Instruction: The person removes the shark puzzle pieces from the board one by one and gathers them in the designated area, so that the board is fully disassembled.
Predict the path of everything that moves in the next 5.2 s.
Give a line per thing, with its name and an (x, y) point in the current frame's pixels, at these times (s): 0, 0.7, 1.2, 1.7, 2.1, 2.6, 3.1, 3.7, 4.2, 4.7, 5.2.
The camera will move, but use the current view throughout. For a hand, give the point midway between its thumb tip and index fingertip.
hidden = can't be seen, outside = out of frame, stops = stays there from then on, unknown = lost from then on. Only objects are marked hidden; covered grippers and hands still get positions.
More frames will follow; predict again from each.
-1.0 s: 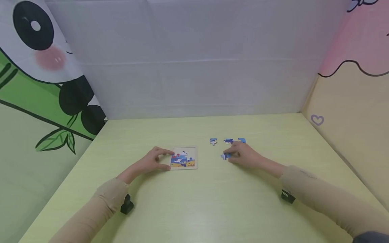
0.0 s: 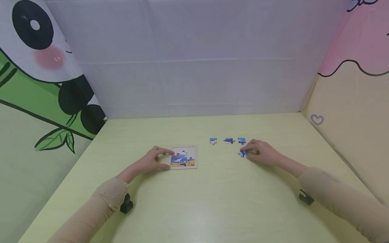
right hand: (238, 153) (239, 153) (239, 153) (238, 154) (230, 148) (200, 148) (181, 154) (178, 155) (178, 154) (179, 153) (184, 150)

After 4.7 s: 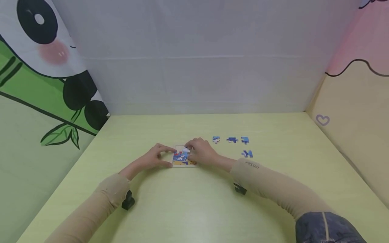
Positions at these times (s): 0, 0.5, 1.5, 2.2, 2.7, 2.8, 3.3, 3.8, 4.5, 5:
light blue and white puzzle piece: (187, 153) (191, 150) (207, 146) (217, 146) (227, 151) (229, 151) (233, 152) stops
right hand: (181, 151) (187, 148) (203, 145) (213, 145) (223, 149) (224, 149) (228, 151) stops

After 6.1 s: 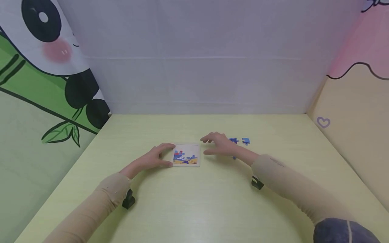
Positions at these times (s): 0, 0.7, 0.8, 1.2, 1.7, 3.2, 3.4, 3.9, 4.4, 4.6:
blue and red puzzle piece: (179, 154) (179, 154) (179, 154) (179, 154) (179, 153) (199, 150) (204, 151) (213, 152) (219, 154) (219, 154)
right hand: (197, 146) (178, 151) (176, 152) (175, 154) (175, 152) (196, 149) (201, 149) (209, 152) (215, 153) (215, 153)

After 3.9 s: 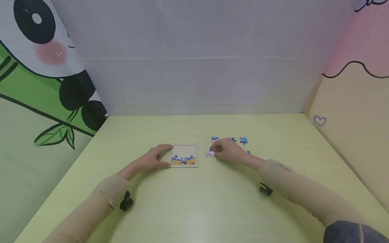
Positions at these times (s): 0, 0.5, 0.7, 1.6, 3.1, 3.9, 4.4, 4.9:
right hand: (207, 153) (212, 153) (213, 153) (212, 153) (184, 158) (184, 161) stops

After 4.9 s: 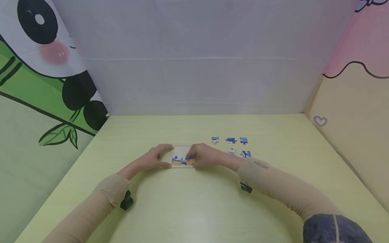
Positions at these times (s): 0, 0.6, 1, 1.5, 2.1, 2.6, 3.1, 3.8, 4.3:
orange and blue corner puzzle piece: (191, 161) (200, 156) (210, 156) (223, 160) (241, 171) (250, 170) stops
right hand: (185, 161) (191, 156) (201, 156) (214, 160) (234, 170) (243, 171) stops

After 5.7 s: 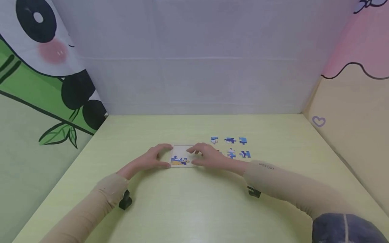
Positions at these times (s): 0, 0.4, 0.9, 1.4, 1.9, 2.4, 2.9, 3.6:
blue and yellow edge puzzle piece: (183, 161) (182, 161) (182, 161) (183, 161) (185, 162) (194, 166) (207, 172) (229, 170)
right hand: (184, 156) (177, 159) (176, 160) (176, 160) (179, 162) (188, 167) (201, 172) (222, 171)

